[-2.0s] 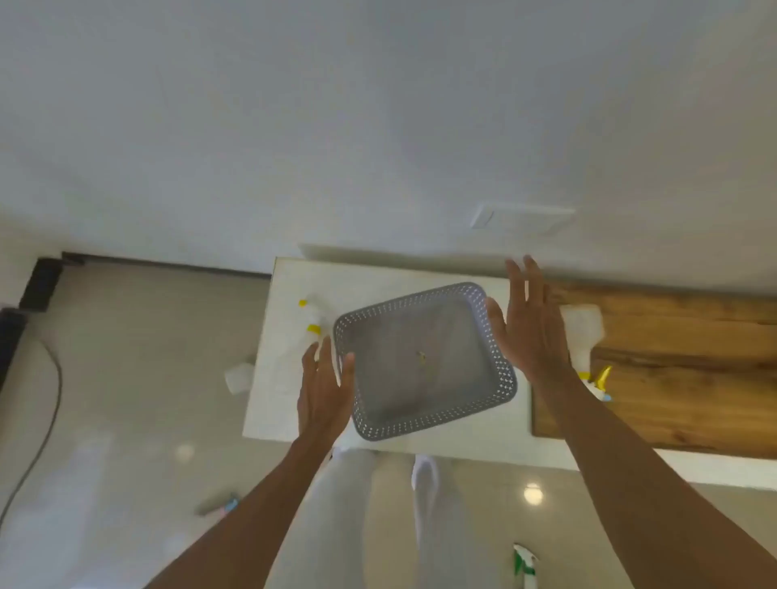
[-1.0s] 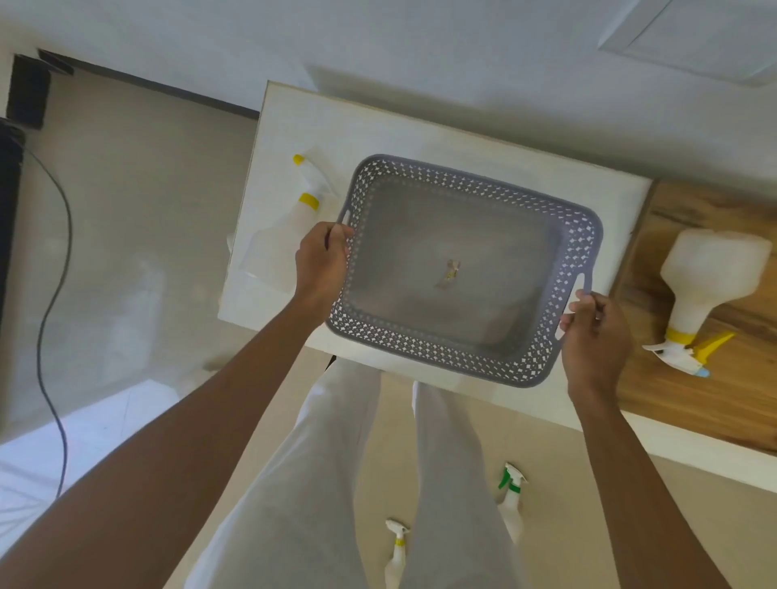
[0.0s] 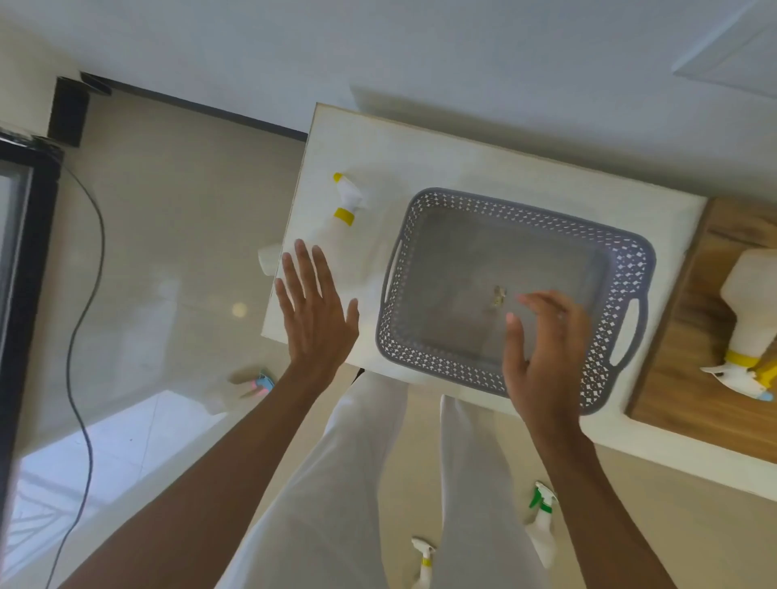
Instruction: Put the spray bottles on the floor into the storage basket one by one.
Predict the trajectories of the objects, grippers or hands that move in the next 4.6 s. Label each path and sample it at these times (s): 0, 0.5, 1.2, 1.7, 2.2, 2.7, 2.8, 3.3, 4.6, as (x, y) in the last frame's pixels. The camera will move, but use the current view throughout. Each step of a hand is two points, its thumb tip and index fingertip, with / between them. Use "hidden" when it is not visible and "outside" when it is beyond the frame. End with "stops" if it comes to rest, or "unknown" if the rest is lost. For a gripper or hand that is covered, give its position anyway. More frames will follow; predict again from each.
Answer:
spray bottle with yellow nozzle and yellow collar: (333, 231) (345, 214) (454, 221) (448, 231) (438, 226) stops
spray bottle with blue nozzle and yellow trigger: (753, 316) (753, 316) (753, 316) (753, 316) (753, 316) (743, 306) (746, 300) outside (521, 244)
left hand: (353, 300)/(311, 252) (368, 272)/(312, 228) (455, 271)/(433, 213) (438, 255)/(431, 215) (456, 244)/(466, 185) outside outside (766, 312)/outside (519, 276)/(479, 230)
right hand: (518, 315)/(526, 299) (422, 241)/(435, 221) (447, 225)/(468, 208) (436, 239)/(459, 221) (600, 316)/(633, 303) outside outside outside (524, 251)/(543, 237)

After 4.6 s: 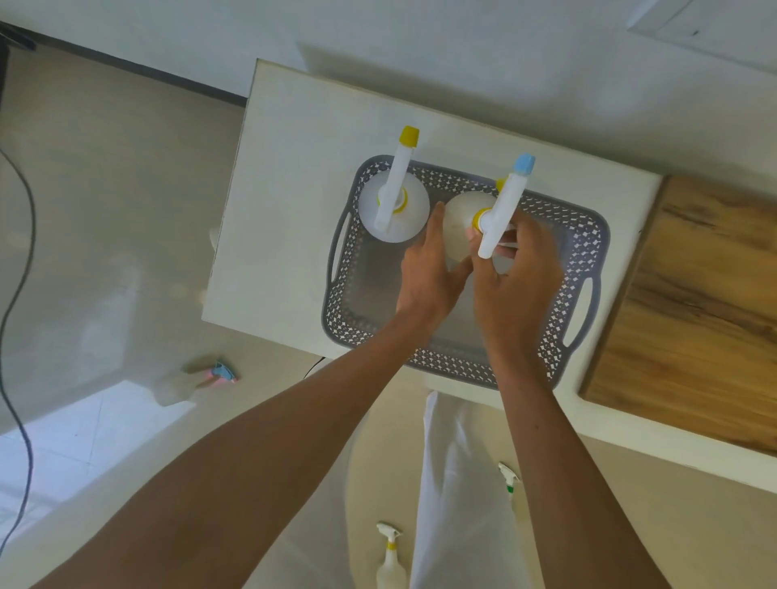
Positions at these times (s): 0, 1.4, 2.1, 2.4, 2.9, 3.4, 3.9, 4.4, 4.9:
spray bottle with green trigger and collar: (510, 483) (510, 483) (507, 505) (501, 503) (535, 568) (553, 464) (551, 285) (556, 255) (557, 257)
left hand: (476, 254)/(435, 205) (519, 569)/(545, 548) (488, 511)/(505, 493) (492, 513)/(489, 492) outside/(507, 532) (554, 527)/(512, 418) (541, 326)/(507, 266) (540, 291)/(511, 233) (534, 312)/(505, 254)
right hand: (476, 223)/(497, 210) (516, 584)/(532, 581) (501, 505)/(511, 501) (503, 496)/(516, 503) (553, 556)/(575, 574) (574, 518)/(614, 489) (561, 291)/(600, 278) (556, 262)/(594, 249) (548, 288)/(607, 261)

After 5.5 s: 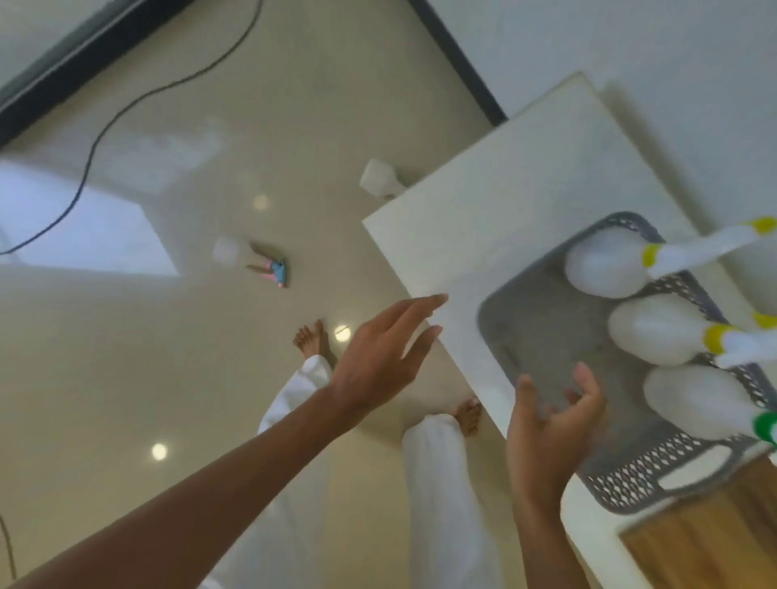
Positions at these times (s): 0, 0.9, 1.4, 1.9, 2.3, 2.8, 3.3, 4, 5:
spray bottle with pink head and blue collar: (381, 180) (381, 180) (381, 180) (395, 171) (372, 161) (347, 111) (491, 283) (558, 318) (549, 318)
left hand: (422, 323)/(428, 291) (290, 165)/(298, 138) (351, 187)/(369, 155) (372, 187)/(390, 150) (358, 185)/(355, 157) (337, 167)/(323, 116) (453, 343)/(442, 250) (526, 335)/(530, 296) (440, 314)/(450, 259)
right hand: (520, 372)/(571, 356) (314, 168)/(344, 141) (364, 200)/(393, 172) (375, 196)/(402, 181) (366, 169)/(387, 164) (356, 80)/(384, 94) (517, 262)/(558, 262) (563, 325)/(581, 324) (487, 356)/(539, 343)

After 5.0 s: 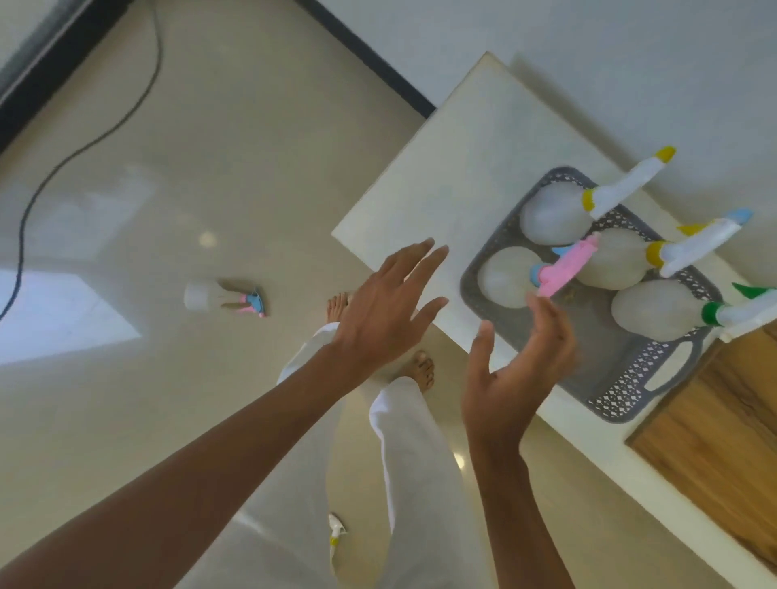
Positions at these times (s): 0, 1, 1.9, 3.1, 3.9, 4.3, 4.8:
spray bottle with blue head and pink collar: (221, 298) (221, 298) (224, 303) (496, 378) (571, 322) (567, 313) (560, 308)
left hand: (434, 299)/(429, 249) (175, 316)/(176, 290) (220, 329)/(214, 327) (484, 429)/(458, 360) (561, 341)/(548, 312) (558, 342)/(553, 307) (558, 430)/(570, 409)
right hand: (485, 323)/(526, 300) (190, 328)/(188, 292) (217, 318)/(230, 304) (518, 384)/(551, 383) (590, 336)/(617, 326) (595, 321)/(616, 313) (582, 423)/(616, 425)

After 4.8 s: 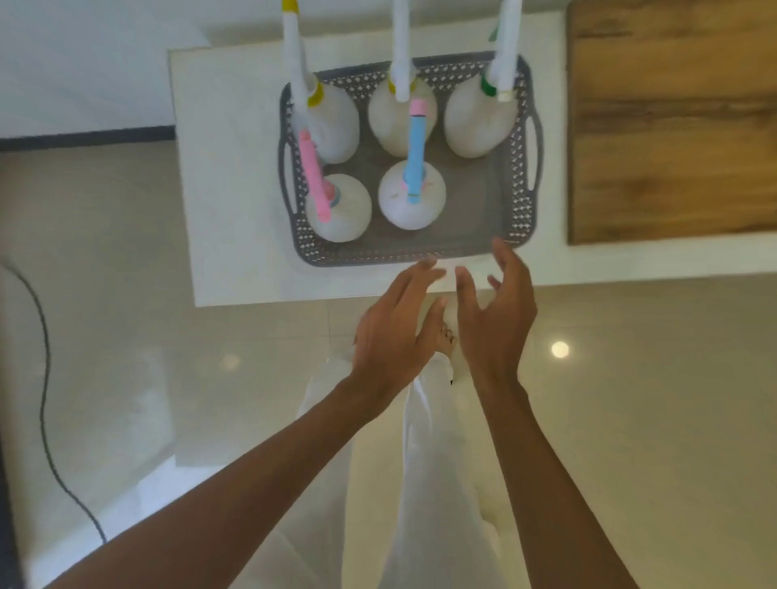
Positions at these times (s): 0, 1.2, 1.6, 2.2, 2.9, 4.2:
spray bottle with white head and yellow collar: (476, 512) (476, 512) (476, 512) (468, 509) (467, 516) (502, 213)
left hand: (446, 303)/(445, 276) outside/(490, 581) (456, 551)/(481, 540) (471, 543)/(460, 520) outside/(480, 553) (508, 242)/(475, 198)
right hand: (469, 277)/(501, 250) outside (469, 563)/(499, 553) (453, 533)/(483, 539) outside (514, 216)/(538, 195)

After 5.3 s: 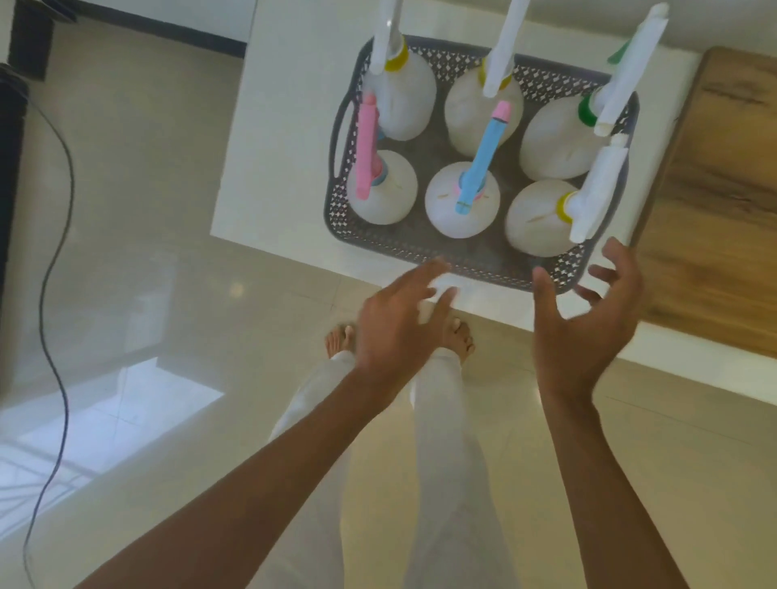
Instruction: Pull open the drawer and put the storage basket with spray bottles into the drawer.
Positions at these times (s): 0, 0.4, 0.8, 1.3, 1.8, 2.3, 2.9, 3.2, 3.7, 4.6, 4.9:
white cabinet drawer: hidden hidden (375, 279) (395, 295) (391, 313) (374, 346) (361, 376) (358, 386) (363, 390) stops
left hand: (455, 290)/(447, 262) (222, 256)/(193, 238) (246, 254)/(235, 234) (283, 295)/(254, 255) (331, 380)/(328, 324) (318, 449)/(312, 387) (301, 502)/(299, 440) (298, 518)/(297, 450) (294, 500)/(299, 444) (300, 141)/(307, 139) (336, 142)/(340, 135)
right hand: (542, 268)/(607, 247) (426, 336)/(462, 317) (388, 325)/(426, 301) (381, 347)/(412, 312) (365, 390)/(401, 351) (345, 452)/(380, 416) (324, 509)/(361, 472) (318, 523)/(356, 484) (315, 527)/(358, 480) (619, 219)/(597, 215) (621, 212)/(616, 210)

